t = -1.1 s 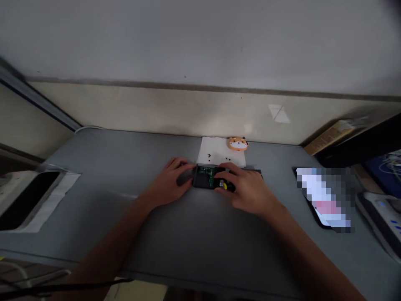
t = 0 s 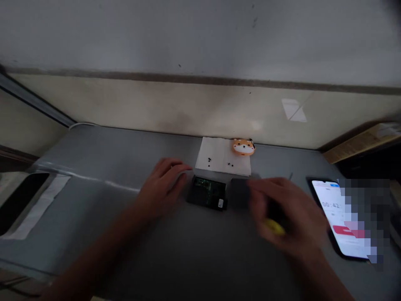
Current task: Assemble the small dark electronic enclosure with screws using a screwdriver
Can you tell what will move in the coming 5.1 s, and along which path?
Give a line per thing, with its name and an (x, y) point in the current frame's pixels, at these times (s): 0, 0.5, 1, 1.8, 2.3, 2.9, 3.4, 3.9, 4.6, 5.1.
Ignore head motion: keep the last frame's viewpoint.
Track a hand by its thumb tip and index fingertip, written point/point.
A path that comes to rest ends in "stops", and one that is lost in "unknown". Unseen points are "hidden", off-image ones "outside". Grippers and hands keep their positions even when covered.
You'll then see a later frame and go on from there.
black and yellow screwdriver: (276, 219) (261, 177) (265, 181) (277, 184) (273, 184) (269, 184) (271, 179) (265, 186) (265, 197) (263, 195)
green circuit board: (212, 192) (217, 195) (215, 197) (214, 196) (215, 196) (214, 194) (217, 198) (216, 200) stops
tiny black screw: (232, 166) (232, 166) (232, 170) (231, 162) (231, 165) (230, 168) (233, 169) (228, 179) (220, 186) (220, 188)
left hand: (184, 175)/(192, 170) (218, 204)/(225, 186) (215, 205)/(221, 182) (217, 203)/(220, 182) (216, 203)/(210, 190) (215, 202)/(207, 190) (218, 205)/(208, 194) (211, 184)/(217, 179) (217, 189)/(215, 191) (219, 191)/(213, 194)
right hand: (251, 194)/(242, 186) (266, 169)/(260, 177) (275, 167)/(265, 180) (300, 177)/(280, 184) unknown

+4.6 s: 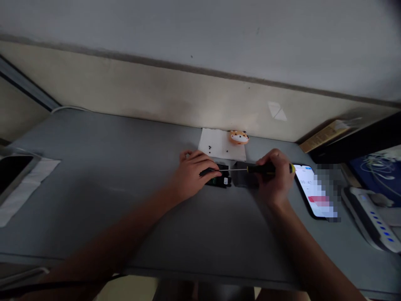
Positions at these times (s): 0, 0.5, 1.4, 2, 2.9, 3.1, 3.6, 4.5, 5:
black and yellow screwdriver: (263, 169) (261, 167) (256, 158) (252, 161) (250, 161) (249, 161) (246, 162) (249, 151) (253, 150)
tiny black screw: (220, 171) (220, 172) (230, 166) (230, 167) (231, 169) (231, 167) (231, 168) hidden hidden
left hand: (220, 170)/(217, 173) (222, 171)/(216, 175) (224, 193)/(224, 153) (221, 186)/(225, 155) (219, 185)/(225, 156) (219, 184)/(225, 156) (219, 184)/(225, 160) (218, 182)/(218, 175) (218, 183)/(220, 174)
right hand: (269, 154)/(263, 167) (267, 150)/(263, 165) (264, 137)/(255, 157) (253, 141)/(250, 160) (253, 141)/(250, 160) (252, 142)/(251, 160) (242, 149)/(249, 164) (272, 125)/(251, 142) (274, 125)/(246, 136)

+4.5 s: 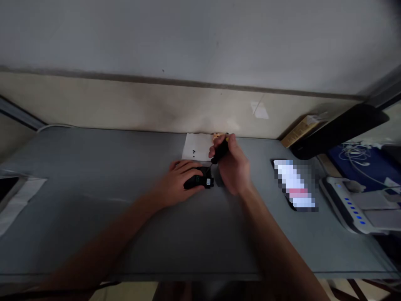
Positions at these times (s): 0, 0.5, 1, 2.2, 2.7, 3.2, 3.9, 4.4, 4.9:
black and yellow screwdriver: (219, 155) (222, 153) (226, 153) (231, 154) (229, 153) (230, 156) (224, 156) (226, 156) (229, 158)
right hand: (232, 131)/(222, 146) (235, 130)/(216, 141) (236, 129)/(225, 145) (225, 133)/(229, 149) (225, 133)/(229, 148) (223, 136)/(231, 150) (230, 134)/(219, 146) (239, 132)/(223, 144) (233, 132)/(227, 145)

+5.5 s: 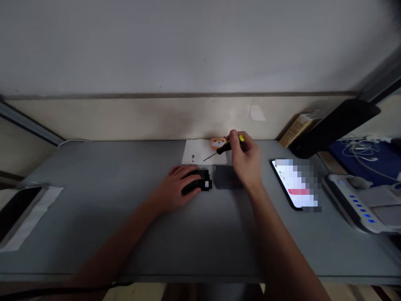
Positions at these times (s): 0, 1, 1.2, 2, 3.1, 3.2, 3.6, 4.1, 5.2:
black and yellow screwdriver: (224, 148) (215, 151) (212, 153) (206, 155) (204, 161) (203, 161) (203, 162) (201, 162) (188, 156)
green circuit board: (203, 180) (197, 178) (194, 177) (196, 178) (196, 177) (196, 178) (194, 178) (194, 178) (190, 180)
tiny black screw: (204, 161) (190, 169) (189, 171) (186, 169) (187, 172) (187, 172) (186, 171) (187, 171) (185, 174)
left hand: (197, 186)/(202, 179) (186, 172)/(186, 169) (185, 170)/(186, 171) (182, 169)/(184, 170) (184, 174)/(184, 175) (184, 175)/(185, 174) (175, 168)/(181, 160) (177, 169)/(183, 162) (182, 174)/(189, 172)
right hand: (230, 131)/(224, 144) (229, 128)/(220, 146) (225, 131)/(217, 148) (213, 137)/(211, 150) (209, 145)/(208, 156) (209, 145)/(208, 156) (207, 148)/(206, 158) (206, 149)/(204, 158) (177, 136)/(190, 146)

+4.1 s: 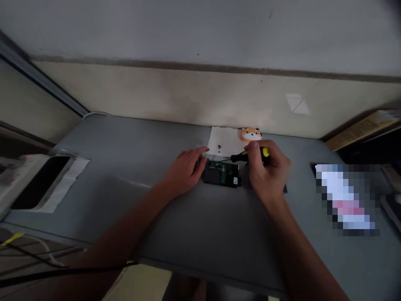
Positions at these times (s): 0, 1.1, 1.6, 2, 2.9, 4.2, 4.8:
black and yellow screwdriver: (241, 157) (228, 148) (228, 136) (233, 142) (230, 145) (274, 174) (255, 178)
dark enclosure cover: (250, 177) (250, 177) (250, 177) (250, 177) (250, 177) (258, 177) (239, 176)
left hand: (204, 159)/(209, 151) (209, 165)/(214, 164) (209, 166)/(214, 164) (209, 166)/(214, 165) (208, 165)/(214, 164) (209, 182)/(216, 156) (208, 184)/(214, 154)
right hand: (250, 143)/(244, 152) (219, 122)/(230, 136) (243, 104)/(225, 126) (243, 103)/(232, 127) (226, 109)/(236, 127) (258, 184)/(258, 164) (248, 192)/(235, 168)

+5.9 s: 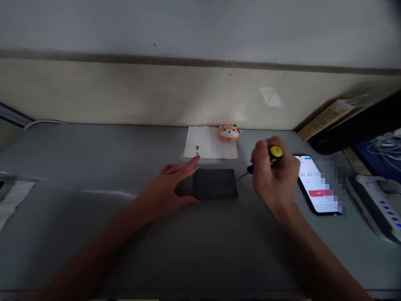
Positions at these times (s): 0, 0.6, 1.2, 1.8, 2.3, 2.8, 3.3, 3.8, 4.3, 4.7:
black and yellow screwdriver: (259, 165) (263, 155) (234, 154) (240, 151) (240, 159) stops
dark enclosure base tray: (215, 196) (220, 201) (217, 198) (214, 178) stops
dark enclosure cover: (215, 182) (218, 185) (214, 182) (213, 164) (212, 168) (210, 164) (213, 163) stops
tiny black screw: (197, 154) (197, 154) (197, 154) (199, 152) (202, 174) (201, 171) (196, 167) stops
left hand: (197, 195)/(199, 155) (202, 201)/(205, 180) (196, 197)/(200, 179) (192, 168)/(196, 166) (175, 159)/(180, 157) (188, 177)/(190, 166) (195, 179)/(194, 172) (195, 180)/(194, 174) stops
right hand: (258, 140)/(259, 163) (276, 135)/(265, 153) (244, 145)/(232, 151) (254, 138)/(239, 147) (254, 141)/(246, 151) (253, 139)/(244, 152) (260, 138)/(244, 152) (256, 137)/(243, 153) stops

